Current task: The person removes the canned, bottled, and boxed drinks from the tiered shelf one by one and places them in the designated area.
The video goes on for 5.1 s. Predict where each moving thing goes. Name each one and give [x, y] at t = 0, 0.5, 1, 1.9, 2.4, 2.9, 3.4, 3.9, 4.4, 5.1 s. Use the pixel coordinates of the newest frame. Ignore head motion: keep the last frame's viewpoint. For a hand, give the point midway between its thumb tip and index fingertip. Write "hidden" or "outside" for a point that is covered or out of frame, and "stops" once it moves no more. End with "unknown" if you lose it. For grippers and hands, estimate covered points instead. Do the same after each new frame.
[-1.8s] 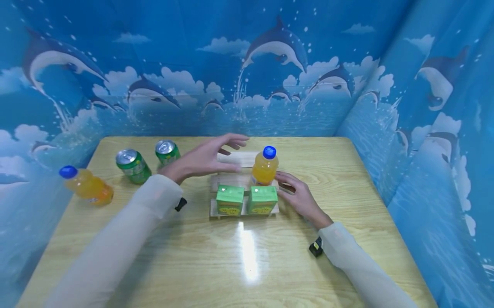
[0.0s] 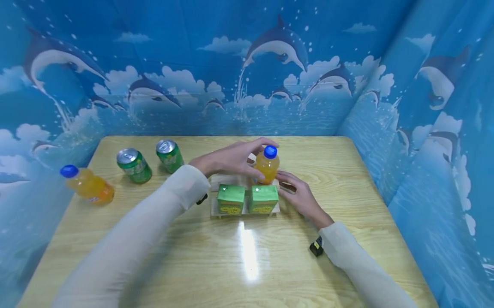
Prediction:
orange soda bottle with blue cap: [267, 167] [267, 167] [267, 167] [265, 164] [255, 157] [244, 156] [229, 153] [212, 152] [196, 152] [174, 157]
left hand: [271, 162] [270, 163] [269, 163] [268, 159] [258, 151] [246, 147] [230, 144] [212, 144] [196, 145] [172, 147]

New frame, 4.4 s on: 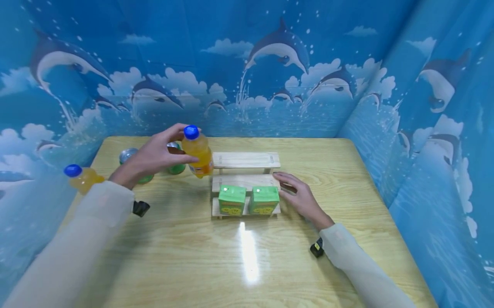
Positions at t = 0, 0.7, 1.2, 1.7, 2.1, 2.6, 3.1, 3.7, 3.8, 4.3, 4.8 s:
orange soda bottle with blue cap: [198, 153] [177, 157] [162, 162] [149, 168] [140, 174] [135, 179] [129, 184] [127, 187] stops
left hand: [197, 146] [174, 148] [158, 151] [144, 157] [136, 163] [130, 172] [123, 176] [120, 177] [120, 177] [120, 178] [121, 169]

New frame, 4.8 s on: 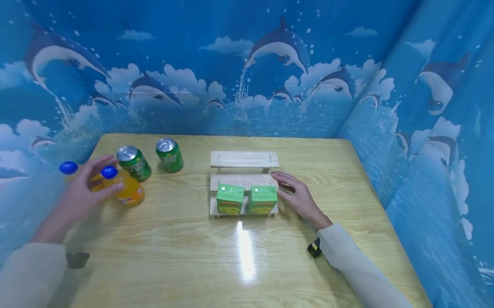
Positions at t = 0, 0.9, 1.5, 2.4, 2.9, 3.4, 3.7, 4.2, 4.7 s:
green drink carton: [230, 199] [230, 199] [230, 199] [230, 199] [230, 200] [229, 200] [225, 199] [213, 197] [198, 193]
left hand: [118, 166] [145, 155] [197, 172] [233, 194] [237, 198] [236, 198] [232, 196] [219, 193] [204, 188]

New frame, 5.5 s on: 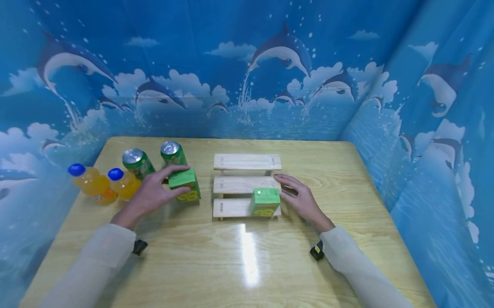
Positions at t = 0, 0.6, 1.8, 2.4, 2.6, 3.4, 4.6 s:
green drink carton: [184, 186] [178, 180] [170, 176] stops
left hand: [189, 177] [180, 170] [168, 166] [168, 167] [168, 166] [181, 160] [237, 176]

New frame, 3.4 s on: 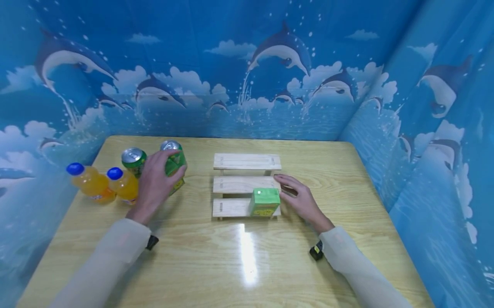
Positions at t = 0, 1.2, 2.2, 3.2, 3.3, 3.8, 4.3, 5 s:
green drink carton: [266, 202] [266, 202] [266, 202] [265, 201] [265, 201] [258, 195] [230, 191] [183, 191]
left hand: [180, 158] [237, 175] [266, 196] [272, 199] [271, 199] [264, 192] [237, 187] [189, 183]

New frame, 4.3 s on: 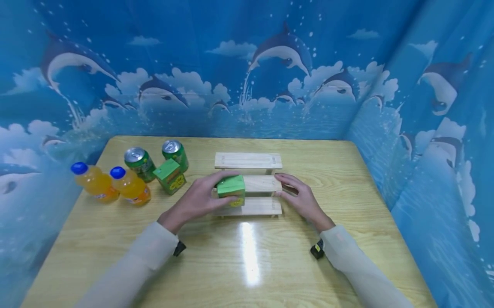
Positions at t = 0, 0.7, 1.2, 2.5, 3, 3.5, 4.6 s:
green drink carton: [232, 191] [186, 190] [162, 195] [112, 209] [102, 212] stops
left hand: [238, 187] [191, 183] [165, 187] [110, 197] [99, 200] stops

